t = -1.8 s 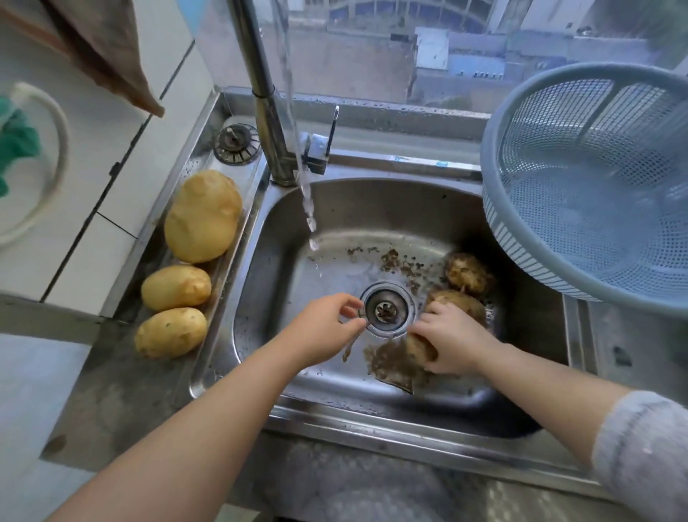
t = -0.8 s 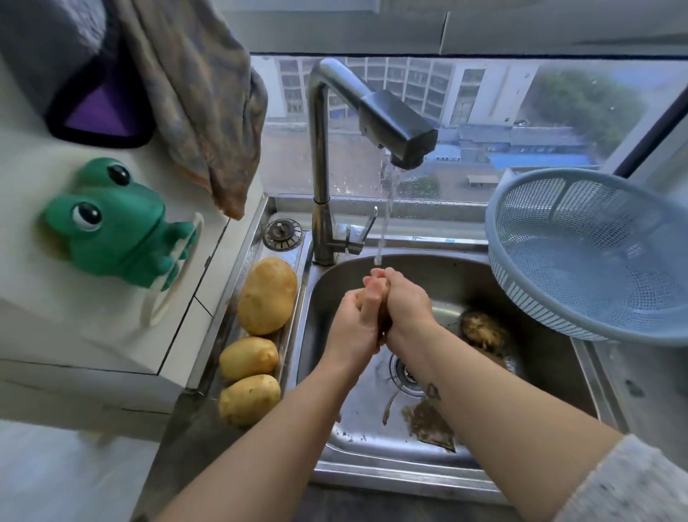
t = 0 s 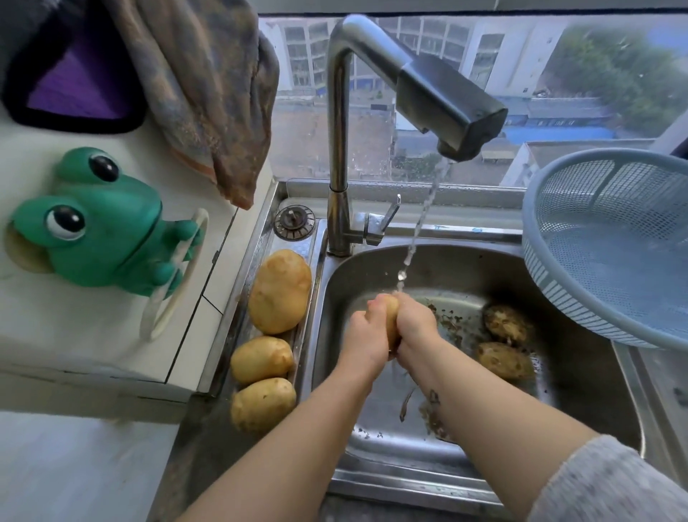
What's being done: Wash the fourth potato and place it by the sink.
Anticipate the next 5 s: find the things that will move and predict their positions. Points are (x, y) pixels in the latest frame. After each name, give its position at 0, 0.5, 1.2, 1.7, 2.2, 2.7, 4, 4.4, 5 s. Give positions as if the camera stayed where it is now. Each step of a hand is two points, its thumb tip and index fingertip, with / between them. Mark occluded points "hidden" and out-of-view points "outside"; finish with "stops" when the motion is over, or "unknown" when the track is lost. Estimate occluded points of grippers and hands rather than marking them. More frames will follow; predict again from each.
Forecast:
small oval yellow potato: (388, 319) (374, 329) (378, 322) (377, 315) (386, 322) (380, 322) (379, 343) (388, 337) (391, 322)
left hand: (379, 294)/(391, 316) (366, 300)/(382, 317) (367, 298)/(384, 314) (393, 307)/(389, 304) (382, 311)/(384, 301) (386, 311)/(393, 306) (374, 329)/(386, 344) (390, 321)/(404, 329) (366, 297)/(378, 320)
right hand: (389, 292)/(377, 304) (372, 305)/(362, 311) (368, 309)/(381, 290) (391, 297)/(372, 298) (388, 295)/(377, 300) (387, 300)/(372, 306) (377, 324)/(374, 328) (396, 310)/(380, 325) (392, 292)/(388, 303)

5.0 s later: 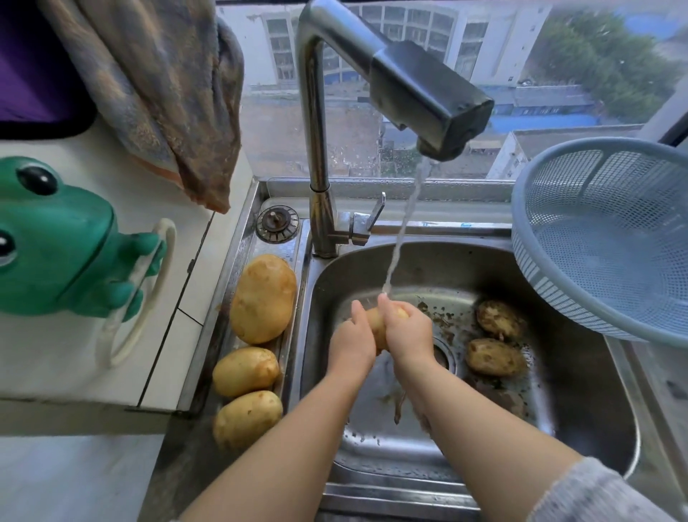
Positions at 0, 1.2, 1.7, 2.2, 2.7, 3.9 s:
small oval yellow potato: (381, 325) (373, 313) (377, 309) (374, 308) (374, 311) (374, 324)
left hand: (354, 300)/(367, 323) (366, 292)/(371, 301) (395, 299)/(386, 295) (353, 291)/(372, 289) (362, 294)/(372, 299) (358, 313)/(373, 313)
right hand: (380, 295)/(376, 307) (358, 304)/(359, 294) (394, 300)/(381, 303) (372, 292)/(373, 287) (364, 303)/(365, 283) (371, 303)/(366, 307)

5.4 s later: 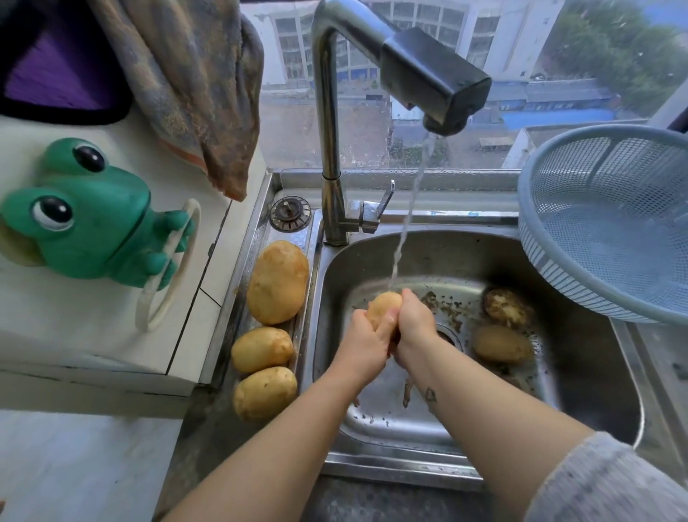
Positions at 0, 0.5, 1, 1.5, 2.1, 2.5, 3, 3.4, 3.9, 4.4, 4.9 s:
small oval yellow potato: (384, 310) (377, 315) (373, 312) (372, 301) (375, 301) (386, 301) (396, 293) (397, 301) (411, 302) (407, 301) (405, 297)
left hand: (392, 300)/(385, 321) (367, 297)/(382, 301) (364, 293)/(386, 296) (367, 277)/(390, 284) (368, 277)/(391, 286) (380, 277)/(396, 288) (401, 276)/(402, 276) (394, 284)/(405, 287) (392, 275)/(409, 295) (398, 278)/(409, 280) (381, 271)/(404, 270)
right hand: (399, 284)/(381, 306) (382, 301)/(376, 289) (381, 308)/(372, 290) (386, 297)/(375, 284) (385, 296)/(377, 285) (389, 318)/(379, 281) (382, 315)/(377, 278) (386, 324)/(383, 275) (396, 311)/(403, 285) (383, 309)/(394, 284) (384, 303)/(393, 282)

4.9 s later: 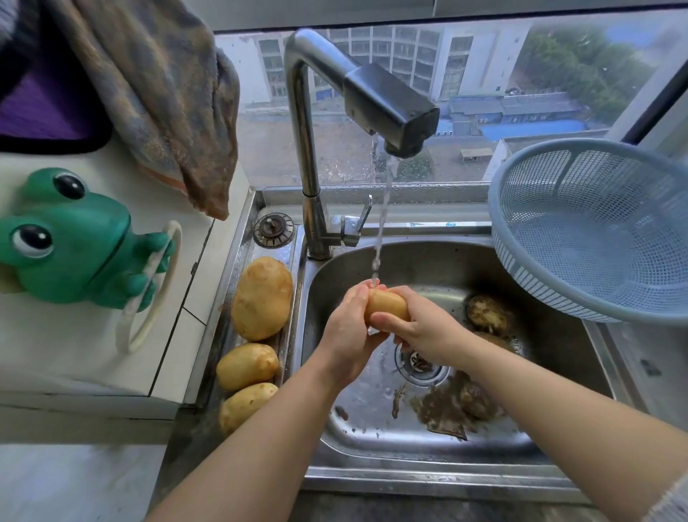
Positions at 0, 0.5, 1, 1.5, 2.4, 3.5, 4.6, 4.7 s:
small oval yellow potato: (386, 308) (382, 305) (382, 305) (380, 298) (377, 305) (370, 301) stops
left hand: (362, 283)/(383, 281) (373, 279)/(386, 285) (371, 270)/(382, 287) (354, 275)/(378, 281) (352, 281)/(376, 280) (356, 268)/(367, 263) (369, 268)/(381, 269) (367, 265)/(382, 267)
right hand: (365, 314)/(374, 294) (363, 313)/(377, 285) (361, 299)/(373, 320) (364, 301)/(365, 268) (385, 287)/(369, 277) (367, 280)/(348, 289) (384, 271)/(368, 278) (388, 273)/(371, 281)

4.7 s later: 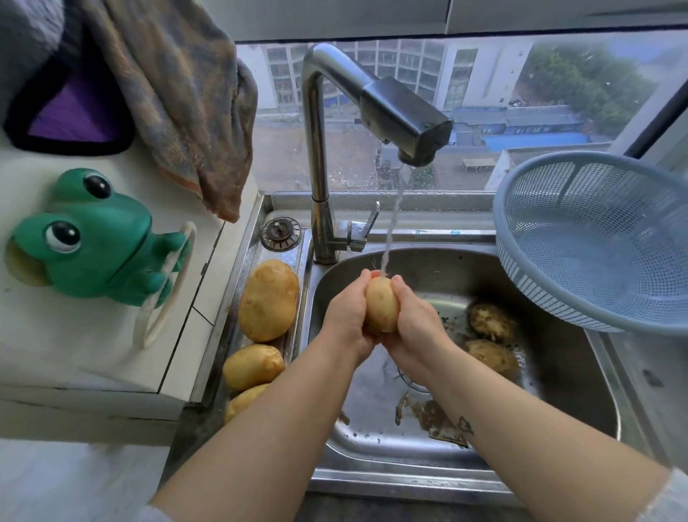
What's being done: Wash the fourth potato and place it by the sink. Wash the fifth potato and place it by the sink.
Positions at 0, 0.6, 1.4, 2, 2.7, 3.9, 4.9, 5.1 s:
small oval yellow potato: (381, 305) (368, 287) (368, 299) (394, 300) (400, 286) (310, 346) (228, 336) (230, 339)
left hand: (373, 270)/(388, 272) (382, 271)/(383, 272) (347, 278)/(369, 293) (369, 281)/(385, 283) (375, 258)/(407, 268) (299, 353)/(298, 311) (282, 355)/(279, 321) (360, 354)/(363, 333)
right hand: (394, 278)/(377, 286) (378, 267)/(351, 283) (384, 263)/(351, 275) (413, 267)/(384, 290) (407, 243)/(377, 260) (288, 364)/(296, 331) (283, 350)/(272, 333) (369, 369)/(364, 358)

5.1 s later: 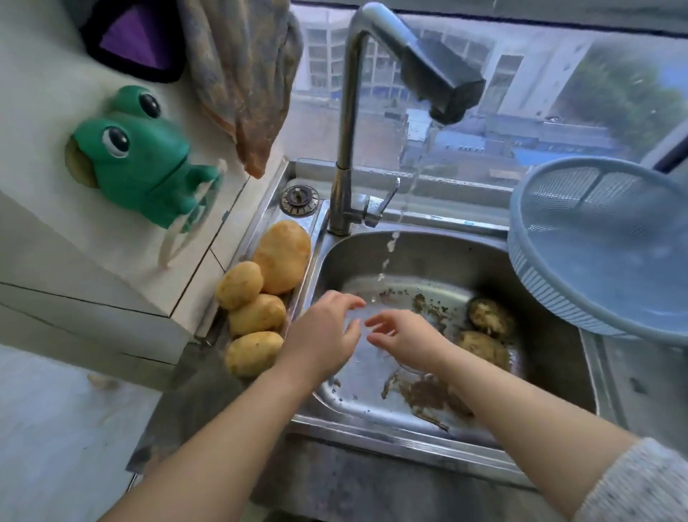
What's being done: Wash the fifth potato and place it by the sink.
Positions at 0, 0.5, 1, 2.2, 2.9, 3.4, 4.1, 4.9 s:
muddy brown potato: (459, 400) (468, 392) (458, 391) (370, 299) (366, 289) (361, 296) (380, 299) (372, 291)
left hand: (360, 316)/(365, 298) (417, 346)/(410, 334) (420, 341)/(413, 331) (380, 290)/(374, 286) (365, 270)/(372, 272) (352, 276)/(372, 293) (371, 274)/(384, 285) (380, 278)/(382, 273)
right hand: (366, 334)/(363, 325) (478, 395)/(456, 369) (464, 406)/(449, 376) (388, 291)/(375, 294) (376, 273)/(369, 277) (368, 276)/(371, 270) (377, 276)/(380, 277) (383, 265)/(370, 267)

